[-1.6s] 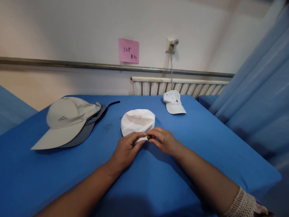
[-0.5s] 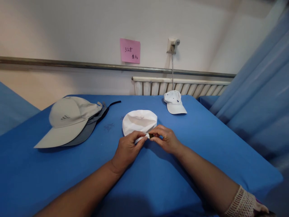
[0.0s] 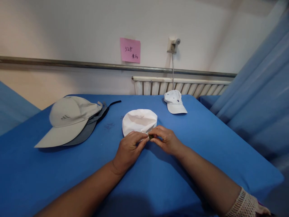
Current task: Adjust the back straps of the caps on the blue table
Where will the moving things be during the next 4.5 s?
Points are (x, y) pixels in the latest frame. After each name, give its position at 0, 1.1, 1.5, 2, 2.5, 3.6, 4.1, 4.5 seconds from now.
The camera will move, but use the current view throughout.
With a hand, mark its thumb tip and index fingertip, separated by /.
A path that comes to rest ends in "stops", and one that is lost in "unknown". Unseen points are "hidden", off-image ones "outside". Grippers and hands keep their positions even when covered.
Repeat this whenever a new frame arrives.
left hand: (147, 139)/(149, 137) (143, 139)/(145, 139) (142, 138)/(142, 137) (145, 138)/(144, 138) (146, 140)/(147, 136) (145, 137)/(145, 133) stops
right hand: (151, 140)/(147, 137) (151, 139)/(147, 137) (152, 138)/(148, 136) (151, 138)/(148, 136) (150, 139)/(147, 137) (156, 131)/(153, 131) (148, 139)/(144, 133) (152, 135)/(147, 133)

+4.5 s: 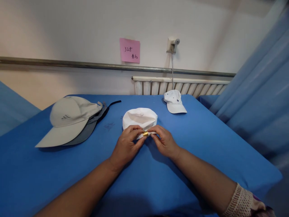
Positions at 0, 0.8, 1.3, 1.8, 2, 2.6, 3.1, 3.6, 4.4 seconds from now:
right hand: (152, 135)/(147, 133) (144, 138)/(142, 131) (148, 134)/(145, 132) stops

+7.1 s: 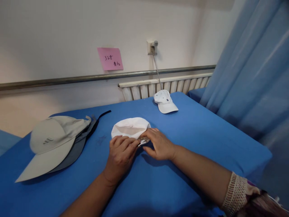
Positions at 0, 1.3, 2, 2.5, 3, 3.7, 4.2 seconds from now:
white cap with black CK logo: (131, 129) (131, 132) (135, 136) (136, 136) (137, 132) (138, 137) (138, 137)
left hand: (137, 145)/(140, 143) (137, 148)/(138, 149) (131, 147)/(132, 146) (131, 146)/(132, 147) (127, 143)/(128, 144) (135, 137)/(134, 139) (137, 137)/(130, 133)
right hand: (145, 147)/(140, 140) (142, 145)/(143, 143) (148, 139)/(148, 144) (148, 138)/(148, 142) (150, 132)/(152, 131) (146, 134)/(147, 136) (145, 134)/(146, 138)

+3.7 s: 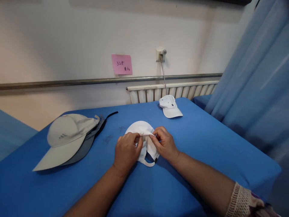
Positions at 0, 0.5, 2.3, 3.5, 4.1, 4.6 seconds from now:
white cap with black CK logo: (144, 138) (144, 138) (131, 148) (183, 125) (180, 124) (179, 121)
left hand: (141, 138)/(140, 140) (143, 138)/(137, 134) (121, 122)/(121, 117) (138, 140)/(141, 141) stops
right hand: (151, 136)/(152, 138) (151, 136)/(151, 139) (157, 134)/(159, 135) (196, 138)/(198, 132) (188, 138)/(191, 131) (174, 137)/(174, 128)

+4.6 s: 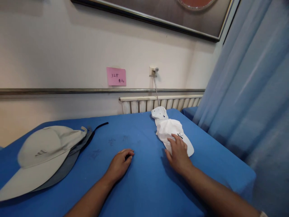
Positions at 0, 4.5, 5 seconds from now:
beige cap with three-stripe logo: (46, 155) (127, 136) (126, 148)
left hand: (131, 157)/(134, 157) (108, 147)/(102, 132) (108, 147)/(110, 138)

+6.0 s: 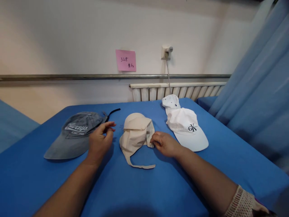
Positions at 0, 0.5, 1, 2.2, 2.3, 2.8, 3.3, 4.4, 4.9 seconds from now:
beige cap with three-stripe logo: (136, 134) (137, 132) (137, 131) (136, 129) (136, 128) (134, 128) stops
left hand: (111, 129)/(114, 124) (142, 171)/(145, 166) (145, 159)/(143, 164) (137, 140)/(138, 140) (135, 138)/(136, 138) (143, 144)/(144, 137) (139, 140)/(140, 137) (138, 140)/(140, 138) (140, 143)/(141, 144)
right hand: (156, 144)/(149, 144) (155, 147)/(148, 146) (155, 147)/(148, 146) (151, 146)/(146, 145) (150, 144)/(146, 142) (149, 140)/(145, 139) (148, 143)/(144, 137) stops

